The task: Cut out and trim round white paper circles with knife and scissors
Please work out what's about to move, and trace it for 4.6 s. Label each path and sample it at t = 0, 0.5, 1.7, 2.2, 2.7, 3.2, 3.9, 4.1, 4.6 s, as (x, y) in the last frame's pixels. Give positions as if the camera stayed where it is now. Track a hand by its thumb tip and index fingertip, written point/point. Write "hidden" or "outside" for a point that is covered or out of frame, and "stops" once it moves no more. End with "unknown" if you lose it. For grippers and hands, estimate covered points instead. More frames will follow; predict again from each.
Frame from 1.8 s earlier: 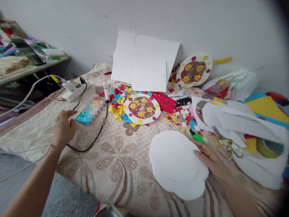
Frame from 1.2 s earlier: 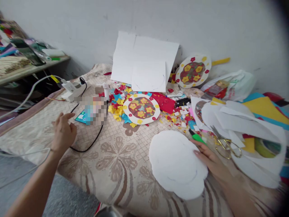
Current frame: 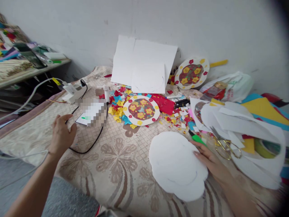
left hand: (75, 124)/(72, 115) (77, 124)/(71, 116) (84, 122)/(73, 113) (81, 122)/(73, 114) (86, 122)/(91, 115) (84, 117)/(90, 111) (82, 111)/(88, 103) (88, 107)/(93, 102) (85, 107)/(89, 100)

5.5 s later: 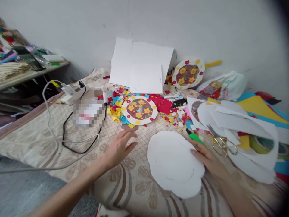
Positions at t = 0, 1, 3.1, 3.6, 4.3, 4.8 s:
left hand: (135, 142)/(137, 140) (160, 133)/(160, 130) unknown

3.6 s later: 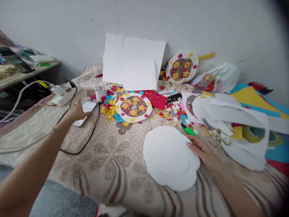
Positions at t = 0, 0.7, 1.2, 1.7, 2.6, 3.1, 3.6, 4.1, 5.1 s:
white scalloped paper circle: (171, 158) (171, 158) (171, 158) (168, 154) (163, 150) (159, 155) (159, 157) (159, 159) (159, 160)
green utility knife: (189, 131) (189, 131) (189, 131) (189, 131) (189, 131) (191, 134) (214, 132) (219, 133) (198, 135)
left hand: (89, 109)/(86, 106) (92, 112)/(77, 100) (93, 112)/(77, 100) (128, 119)/(125, 110) (152, 129)/(149, 125) (153, 131)/(150, 129) (155, 133)/(150, 130) (155, 134)/(151, 131) (150, 133)/(149, 132)
right hand: (187, 142)/(183, 138) (187, 143)/(183, 137) (187, 142)/(183, 137) (188, 142)/(185, 136) (195, 137)/(186, 136) (200, 139)/(201, 134) (222, 133)/(211, 134) (222, 133)/(212, 132) (198, 142)/(195, 136)

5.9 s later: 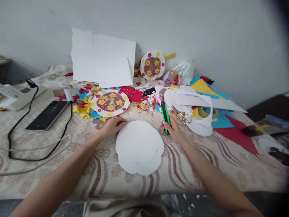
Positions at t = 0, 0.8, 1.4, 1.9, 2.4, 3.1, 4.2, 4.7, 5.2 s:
white scalloped paper circle: (140, 147) (138, 147) (138, 147) (138, 148) (139, 148) (138, 149) (137, 148) (138, 149) (140, 158)
green utility knife: (166, 118) (165, 119) (166, 119) (165, 119) (164, 118) (163, 117) (181, 114) (171, 119) (168, 122)
left hand: (128, 122)/(128, 125) (126, 118)/(129, 124) (127, 120)/(128, 126) (125, 120)/(127, 126) (126, 119)/(127, 126) (127, 122)/(126, 125) (128, 123)/(125, 124) (126, 132)/(129, 127) (123, 151)/(132, 143)
right hand: (163, 122)/(163, 119) (162, 121)/(163, 122) (163, 121)/(164, 121) (161, 123)/(163, 122) (162, 121)/(163, 121) (163, 119)/(162, 121) (183, 116)/(180, 106) (165, 124)/(166, 117) (169, 120)/(159, 118)

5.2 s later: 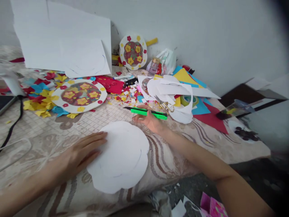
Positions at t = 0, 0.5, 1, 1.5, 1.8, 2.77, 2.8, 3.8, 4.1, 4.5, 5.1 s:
white scalloped paper circle: (118, 156) (121, 156) (119, 157) (119, 157) (119, 157) (119, 157) (119, 157) (120, 141) (120, 140) (121, 140) (123, 148)
green utility knife: (148, 113) (139, 107) (142, 90) (162, 81) (168, 117) (172, 121) (178, 122) (153, 116) (156, 115) (163, 112) (159, 114)
left hand: (97, 152)/(108, 141) (100, 154)/(109, 144) (132, 125)/(139, 108) (127, 108)/(130, 95) (109, 116)/(110, 115) (90, 157)/(90, 123) (88, 156)/(89, 124) (115, 118)/(118, 109) (117, 122)/(117, 112) (112, 118)/(113, 114) (109, 113)/(109, 111)
right hand: (147, 111)/(138, 109) (131, 106)/(128, 105) (144, 77)/(134, 82) (154, 68)/(150, 74) (155, 112)/(157, 106) (159, 119)/(165, 116) (161, 118)/(166, 116) (143, 114)/(143, 114) (147, 113)/(146, 112) (152, 109)/(152, 108) (149, 112)/(149, 112)

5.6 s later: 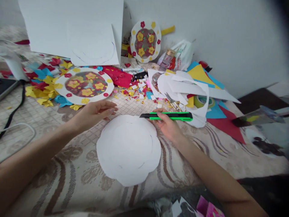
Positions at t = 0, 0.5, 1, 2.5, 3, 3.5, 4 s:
green utility knife: (168, 116) (169, 116) (169, 115) (168, 116) (168, 116) (169, 115) (174, 113)
left hand: (117, 111)/(116, 107) (119, 114)/(120, 111) (119, 115)/(120, 112) (111, 109)/(112, 110) (110, 109)/(110, 110) (113, 110)/(112, 109) (122, 124)/(125, 110)
right hand: (157, 113)/(156, 113) (159, 111)/(158, 112) (158, 112)/(157, 110) (156, 112)/(156, 112) (157, 112)/(156, 112) (158, 112)/(157, 111) (163, 109)/(162, 108)

